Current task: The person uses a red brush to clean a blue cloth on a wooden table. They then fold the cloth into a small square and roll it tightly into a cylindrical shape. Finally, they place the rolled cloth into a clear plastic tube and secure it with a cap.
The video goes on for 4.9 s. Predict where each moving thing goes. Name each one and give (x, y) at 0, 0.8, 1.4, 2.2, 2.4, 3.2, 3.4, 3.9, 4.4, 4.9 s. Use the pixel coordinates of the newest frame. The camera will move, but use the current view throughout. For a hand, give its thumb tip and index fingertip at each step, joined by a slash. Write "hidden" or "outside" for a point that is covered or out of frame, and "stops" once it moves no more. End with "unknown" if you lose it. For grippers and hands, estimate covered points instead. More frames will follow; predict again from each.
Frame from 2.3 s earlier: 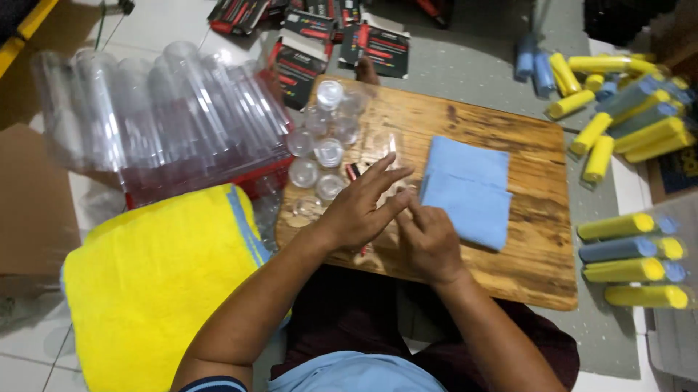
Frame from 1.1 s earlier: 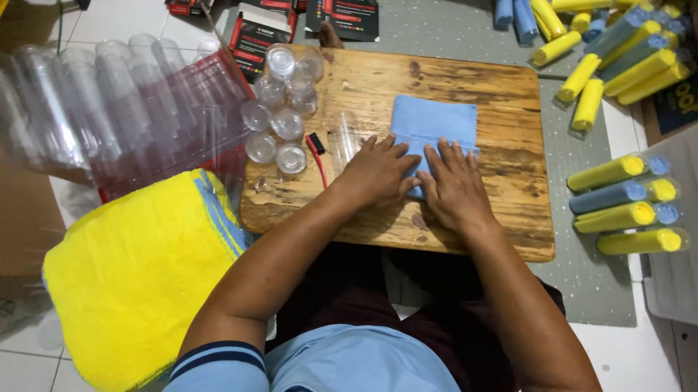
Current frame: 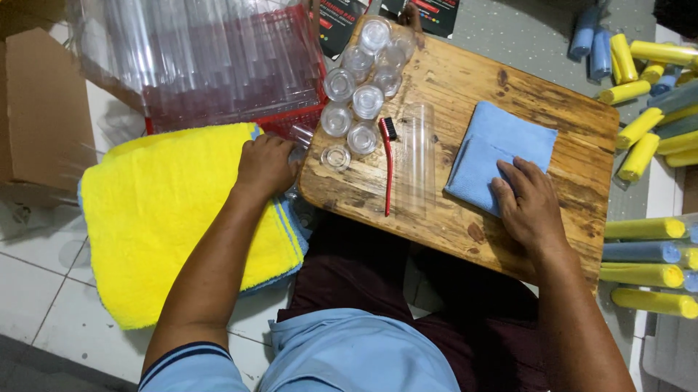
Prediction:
blue microfiber cloth: (499, 159) (505, 168) (508, 173) (504, 188) (496, 183) (494, 184) (502, 183) (492, 184) stops
left hand: (299, 163)/(294, 148) (499, 128)/(508, 92) (489, 135)/(501, 128) (462, 207)/(473, 180) (461, 206)/(470, 182) (462, 209)/(478, 182) (479, 213)/(507, 173) (472, 224)/(493, 177) (472, 192)/(488, 182) (462, 192)/(465, 193)
right hand: (497, 181)/(499, 164) (525, 140)/(539, 120) (552, 179)/(547, 157) (509, 211)/(521, 191) (492, 215)/(503, 186) (479, 221)/(497, 185) (477, 221)/(496, 186) (486, 203)/(504, 172) (485, 224)/(509, 184) (491, 224)/(502, 198)

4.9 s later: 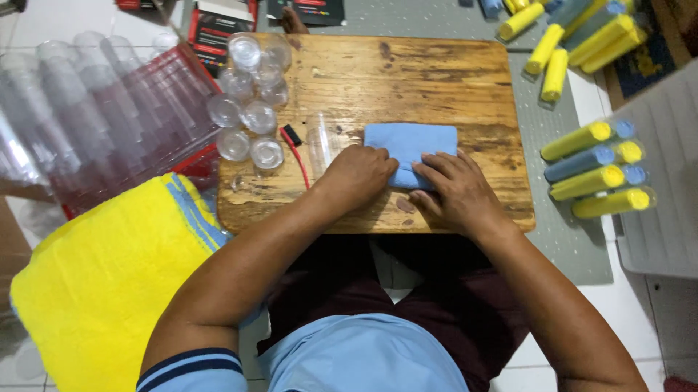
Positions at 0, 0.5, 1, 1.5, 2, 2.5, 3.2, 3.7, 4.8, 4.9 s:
blue microfiber cloth: (409, 152) (409, 150) (409, 146) (408, 145) (407, 142) (407, 137) (401, 132) (398, 134) (392, 143) (406, 143)
left hand: (381, 173)/(385, 172) (382, 173)/(386, 167) (390, 158)/(394, 145) (392, 154)/(389, 150) (385, 156)/(387, 147) (391, 141)/(392, 140) (392, 146)/(393, 125) (393, 128)/(389, 127) (378, 147)/(377, 127) (365, 142)/(338, 134)
right hand: (415, 193)/(415, 166) (414, 182)/(413, 167) (418, 152)/(418, 145) (420, 149)/(424, 145) (411, 165)/(412, 148) (412, 148)/(412, 139) (404, 149)/(405, 132) (403, 127)/(412, 129) (389, 158)/(387, 136) (388, 159)/(386, 137)

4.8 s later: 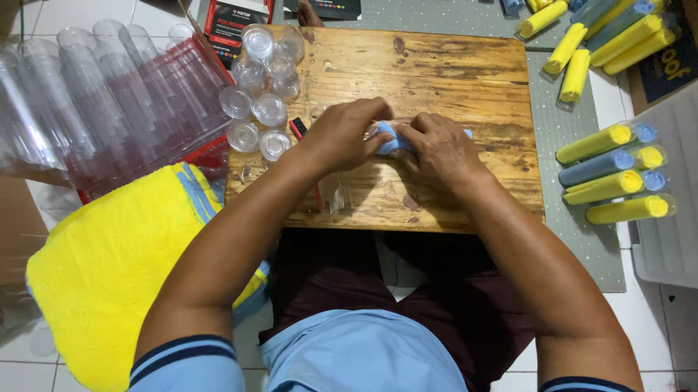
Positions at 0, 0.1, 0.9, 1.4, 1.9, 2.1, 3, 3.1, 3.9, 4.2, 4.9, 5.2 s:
blue microfiber cloth: (401, 138) (416, 139) (414, 165) (403, 165) (403, 160) (404, 165) (399, 179) (399, 183) (407, 162) (409, 159) stops
clear plastic tube: (332, 174) (332, 174) (330, 71) (334, 91) (349, 80) (347, 75) (370, 97) (374, 105) (375, 107) (372, 107) (385, 98) (386, 101)
left hand: (387, 141)/(386, 121) (374, 136)/(347, 128) (329, 94)/(336, 76) (339, 110)/(338, 89) (382, 113)/(359, 88) (385, 114)/(363, 92) (380, 118)/(393, 94) (389, 125)/(396, 99) (392, 107)/(387, 109) (386, 100)/(382, 108) (409, 90)/(393, 91) (397, 96)/(390, 97)
right hand: (398, 154)/(397, 132) (397, 155)/(396, 132) (414, 181)/(423, 154) (397, 171)/(406, 147) (395, 167)/(417, 147) (390, 168)/(415, 145) (412, 181)/(407, 166) (414, 184)/(406, 172) (410, 197)/(424, 161) (394, 192)/(431, 150) (404, 173)/(425, 159) (407, 172)/(425, 155)

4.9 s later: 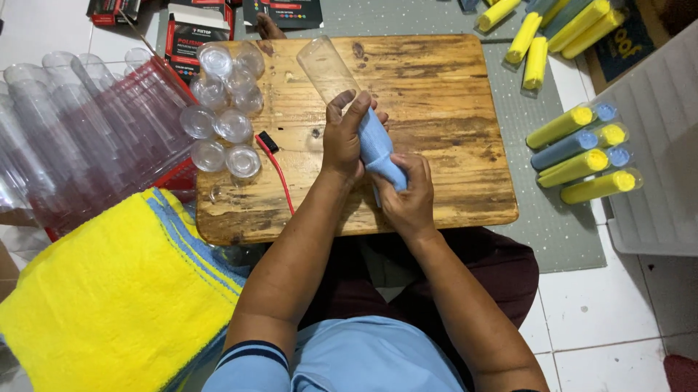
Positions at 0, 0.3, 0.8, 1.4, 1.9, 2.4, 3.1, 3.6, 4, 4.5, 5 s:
blue microfiber cloth: (378, 152) (375, 155) (374, 148) (369, 142) (365, 151) (368, 150) (369, 142) (367, 142) (363, 138) stops
clear plastic tube: (346, 101) (347, 104) (339, 106) (339, 104) (334, 100) (338, 101) (334, 102) (337, 99) (330, 98) (332, 100) (337, 97)
left hand: (367, 91)/(354, 93) (357, 98)/(352, 99) (348, 94)/(343, 102) (346, 91)/(342, 100) (326, 98)/(338, 88) (327, 110)/(351, 77) (335, 96)/(336, 93) (345, 94)/(342, 95) (334, 92)/(326, 92) (329, 90)/(331, 95) (342, 96)/(354, 94)
right hand: (373, 173)/(391, 158) (377, 172)/(392, 153) (385, 176)/(387, 156) (371, 160)/(386, 147) (364, 167)/(373, 139) (364, 181)/(378, 155) (372, 167)/(384, 134) (374, 165)/(391, 137) (360, 172)/(381, 132) (371, 172)/(370, 155) (375, 156)/(390, 140)

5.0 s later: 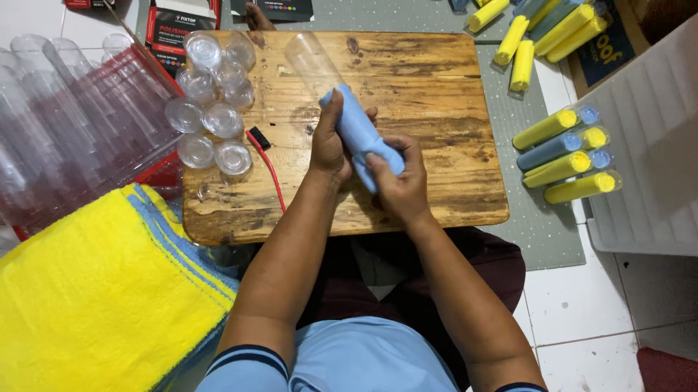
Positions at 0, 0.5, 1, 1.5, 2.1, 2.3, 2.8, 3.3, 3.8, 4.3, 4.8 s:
blue microfiber cloth: (362, 134) (357, 131) (354, 128) (359, 125) (361, 131) (361, 129) (359, 130) (357, 128) (349, 131) (353, 119) (348, 127)
clear plastic tube: (333, 94) (327, 96) (322, 97) (332, 98) (327, 97) (327, 94) (322, 96) (321, 94) (315, 94) (330, 86) (322, 93)
left hand: (338, 94)/(349, 92) (335, 90)/(340, 101) (325, 88)/(336, 102) (339, 85)/(340, 98) (345, 91)/(340, 100) (344, 90)/(340, 100) (334, 92)/(332, 96) (333, 95)/(332, 92) (327, 95)/(331, 96) (341, 100)/(354, 99) (334, 101)/(341, 89)
right hand: (372, 156)/(387, 140) (368, 163)/(373, 144) (367, 162)/(359, 148) (384, 162)/(378, 146) (358, 160)/(382, 130) (374, 155)/(381, 139) (375, 158)/(385, 147) (380, 153)/(389, 140) (360, 168)/(371, 151) (370, 146)/(379, 140) (379, 148)/(375, 141)

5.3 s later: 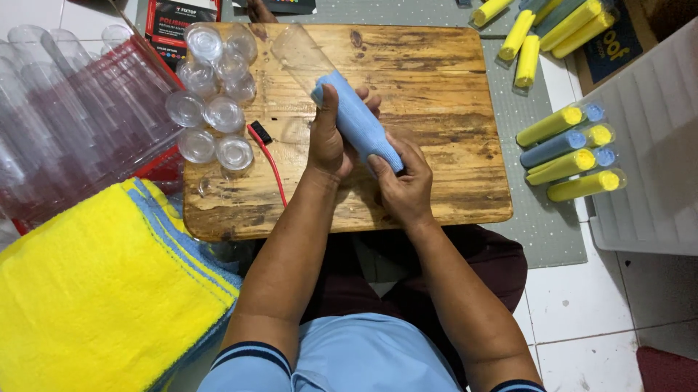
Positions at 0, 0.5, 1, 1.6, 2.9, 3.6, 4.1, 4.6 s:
left hand: (332, 87)/(348, 87) (349, 91)/(351, 91) (339, 93)/(354, 99) (341, 91)/(371, 102) (349, 86)/(344, 97) (356, 83)/(351, 93) (362, 89)/(360, 100) (350, 101)/(360, 80)
right hand: (372, 156)/(385, 135) (388, 143)/(400, 131) (365, 159)/(388, 138) (372, 152)/(385, 138) (380, 149)/(383, 132) (376, 160)/(382, 140) (382, 152)/(380, 138) (378, 153)/(406, 122)

